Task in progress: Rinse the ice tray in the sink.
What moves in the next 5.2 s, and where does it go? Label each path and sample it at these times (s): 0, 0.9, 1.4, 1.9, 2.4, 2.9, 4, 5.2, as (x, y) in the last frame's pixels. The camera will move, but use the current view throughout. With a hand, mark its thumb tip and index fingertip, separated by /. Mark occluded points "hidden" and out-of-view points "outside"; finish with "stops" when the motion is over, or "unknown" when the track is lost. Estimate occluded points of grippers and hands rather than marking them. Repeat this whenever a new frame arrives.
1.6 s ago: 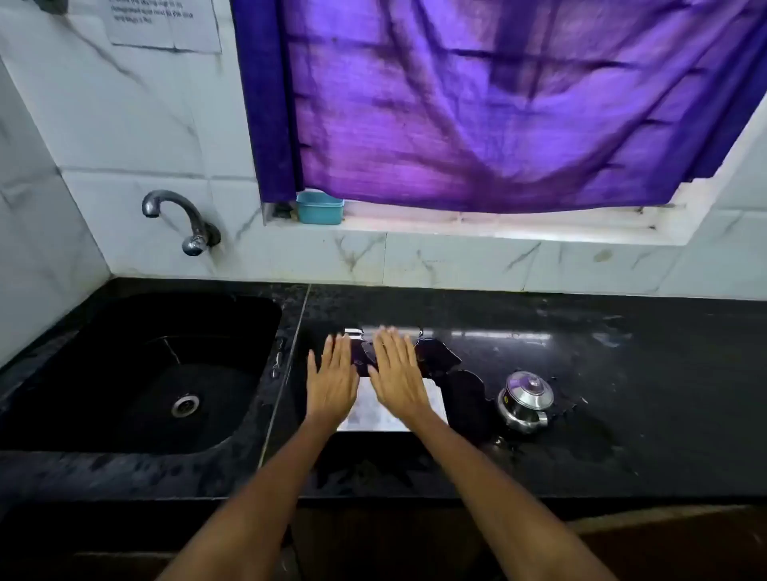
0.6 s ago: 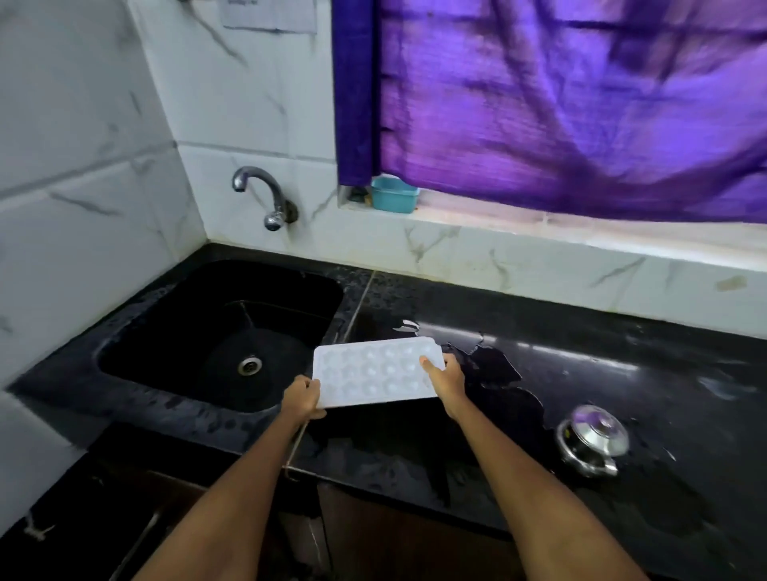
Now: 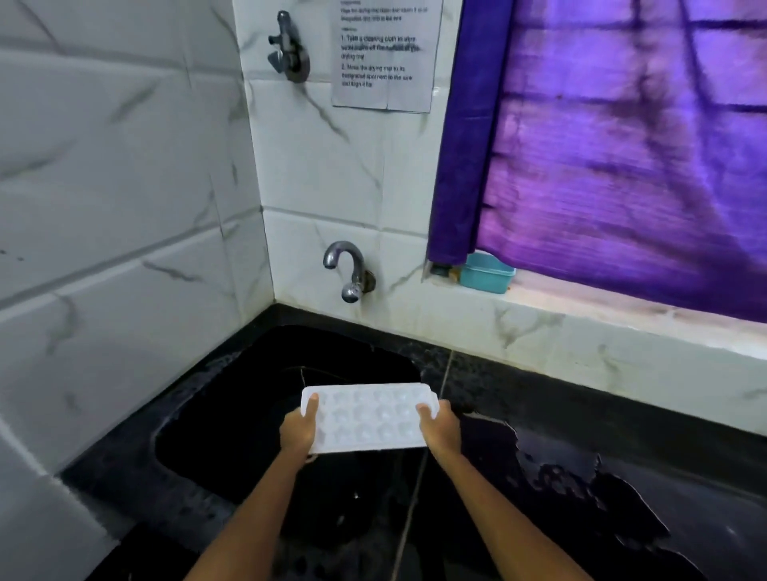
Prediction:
white ice cube tray: (369, 417) (336, 370) (348, 367) (369, 343) (364, 339) (347, 332) (343, 335) (331, 329)
left hand: (313, 396)/(319, 426) (297, 361)/(296, 378) (299, 351)/(308, 371) (319, 324)/(328, 345) (316, 320)/(323, 343) (298, 324)/(305, 347) (294, 321)/(300, 344) (279, 323)/(287, 346)
right hand: (420, 405)/(431, 409) (341, 290)/(349, 293) (336, 335)/(327, 333) (334, 330)/(332, 323) (327, 323)/(326, 321) (333, 332)/(329, 324) (314, 336)/(326, 324) (310, 329)/(325, 321)

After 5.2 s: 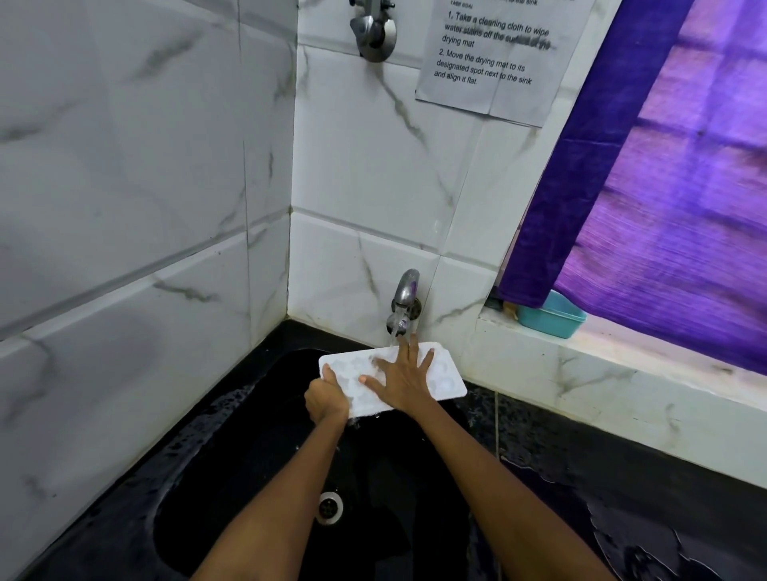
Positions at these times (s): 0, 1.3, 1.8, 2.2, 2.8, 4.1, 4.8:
white ice cube tray: (393, 379) (382, 381) (366, 390) (371, 388) (364, 392) (357, 434) (334, 410)
left hand: (323, 364)/(326, 390) (316, 362)/(318, 388) (299, 369)/(304, 397) (304, 369)/(308, 393) (298, 374)/(301, 401) (316, 420)/(303, 421) (286, 397)/(289, 421)
right hand: (363, 375)/(375, 361) (391, 363)/(395, 362) (366, 379)/(373, 370) (363, 377)/(374, 366) (377, 378)/(394, 358) (409, 450)/(426, 438) (378, 388)/(379, 380)

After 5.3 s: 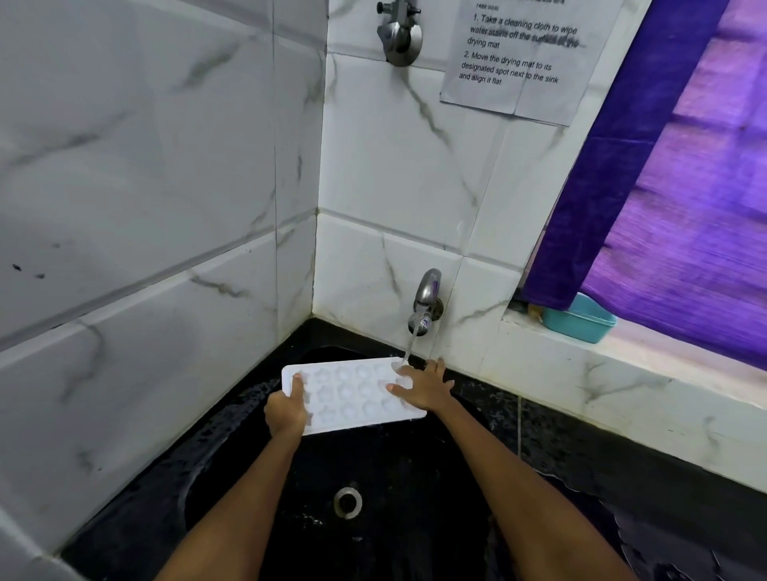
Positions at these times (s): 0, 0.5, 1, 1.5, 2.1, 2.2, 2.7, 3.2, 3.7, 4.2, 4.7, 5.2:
white ice cube tray: (355, 395) (358, 397) (357, 389) (355, 389) (357, 386) (358, 382) (379, 385) (372, 386) (385, 383) (393, 379) stops
left hand: (299, 376)/(298, 404) (303, 383)/(307, 411) (301, 375)/(303, 403) (299, 376)/(304, 403) (299, 376)/(305, 404) (301, 374)/(306, 400) (323, 372)/(328, 398) (318, 377)/(323, 403) (329, 378)/(335, 403) (341, 367)/(346, 394) stops
right hand: (387, 385)/(397, 368) (382, 390)/(399, 365) (384, 386)/(404, 372) (399, 383)/(407, 369) (397, 384)/(405, 366) (396, 378)/(404, 360) (419, 386)/(409, 367) (414, 385)/(404, 370) (410, 392)/(411, 368) (423, 391)/(407, 370) (418, 386)/(404, 368) (420, 384)/(406, 364)

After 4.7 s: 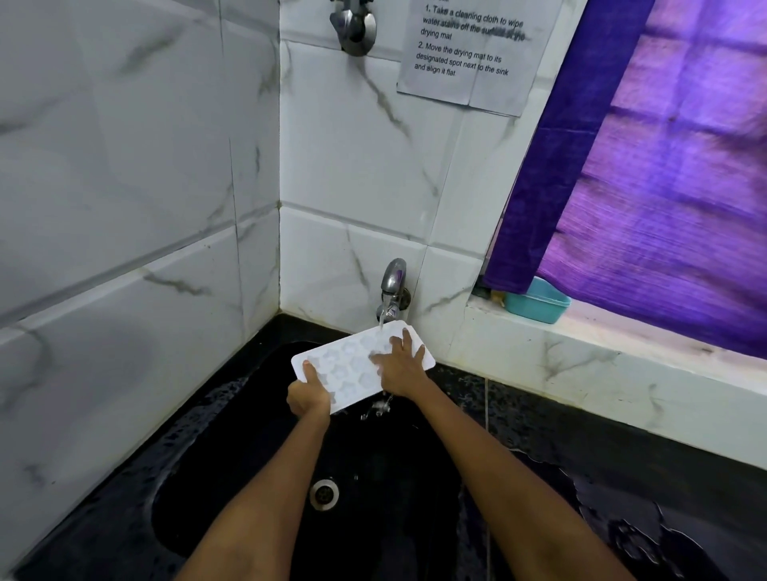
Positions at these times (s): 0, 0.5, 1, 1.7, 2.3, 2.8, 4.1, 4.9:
white ice cube tray: (363, 365) (364, 363) (377, 354) (379, 360) (378, 359) (388, 358) (364, 402) (405, 377)
left hand: (307, 361)/(312, 387) (308, 358)/(313, 384) (321, 346)/(327, 372) (323, 350)/(328, 377) (323, 348)/(328, 375) (333, 347)/(338, 374) (314, 379)/(316, 398) (349, 354)/(358, 370)
right hand: (388, 374)/(374, 357) (390, 372)/(376, 353) (388, 371)/(369, 350) (382, 372)/(375, 356) (379, 377)/(370, 355) (383, 369)/(372, 354) (425, 426)/(428, 426) (454, 371)/(461, 377)

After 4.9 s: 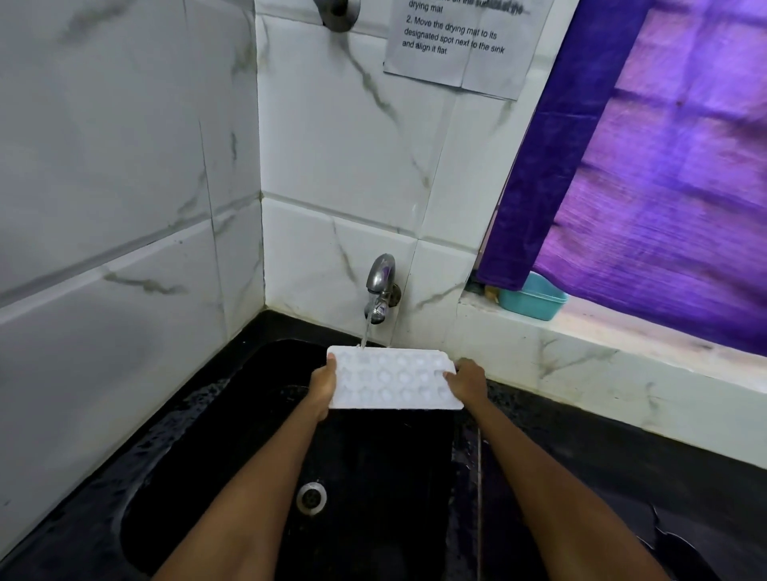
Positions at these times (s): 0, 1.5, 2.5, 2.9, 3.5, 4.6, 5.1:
white ice cube tray: (393, 379) (391, 369) (272, 424) (266, 429) (334, 437) (355, 416) (350, 402)
left hand: (334, 355)/(344, 372) (330, 344)/(339, 367) (266, 412)/(242, 418) (246, 397)/(259, 426) (316, 402)/(320, 415) (340, 375)/(339, 392) (331, 364)/(330, 381)
right hand: (445, 372)/(452, 378) (336, 390)/(336, 364) (296, 419)/(265, 440) (288, 426)/(288, 413) (351, 377)/(348, 376) (345, 367)/(362, 354) (346, 378)/(358, 355)

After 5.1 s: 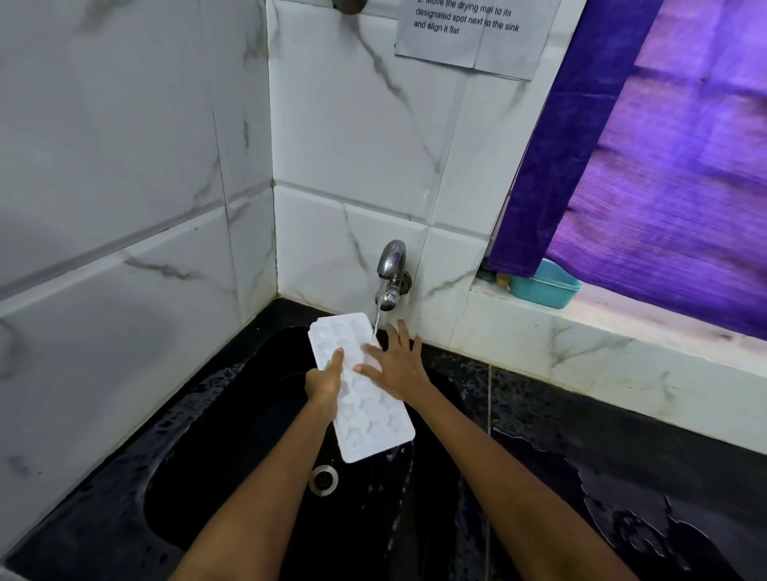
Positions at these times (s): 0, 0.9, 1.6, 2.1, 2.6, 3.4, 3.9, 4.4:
white ice cube tray: (361, 387) (365, 380) (359, 361) (359, 357) (354, 350) (355, 335) (337, 325) (340, 322)
left hand: (343, 349)/(341, 366) (347, 339)/(347, 359) (337, 321)/(342, 346) (339, 317)/(342, 339) (332, 316)/(336, 337) (335, 301)/(340, 323) (317, 295)/(321, 316) (322, 292)/(328, 314)
right hand: (357, 363)/(369, 341) (354, 352)/(372, 335) (352, 352)/(367, 333) (353, 347)/(373, 328) (352, 362)/(369, 342) (353, 347)/(372, 326) (364, 356)/(374, 335) (356, 354)/(374, 333)

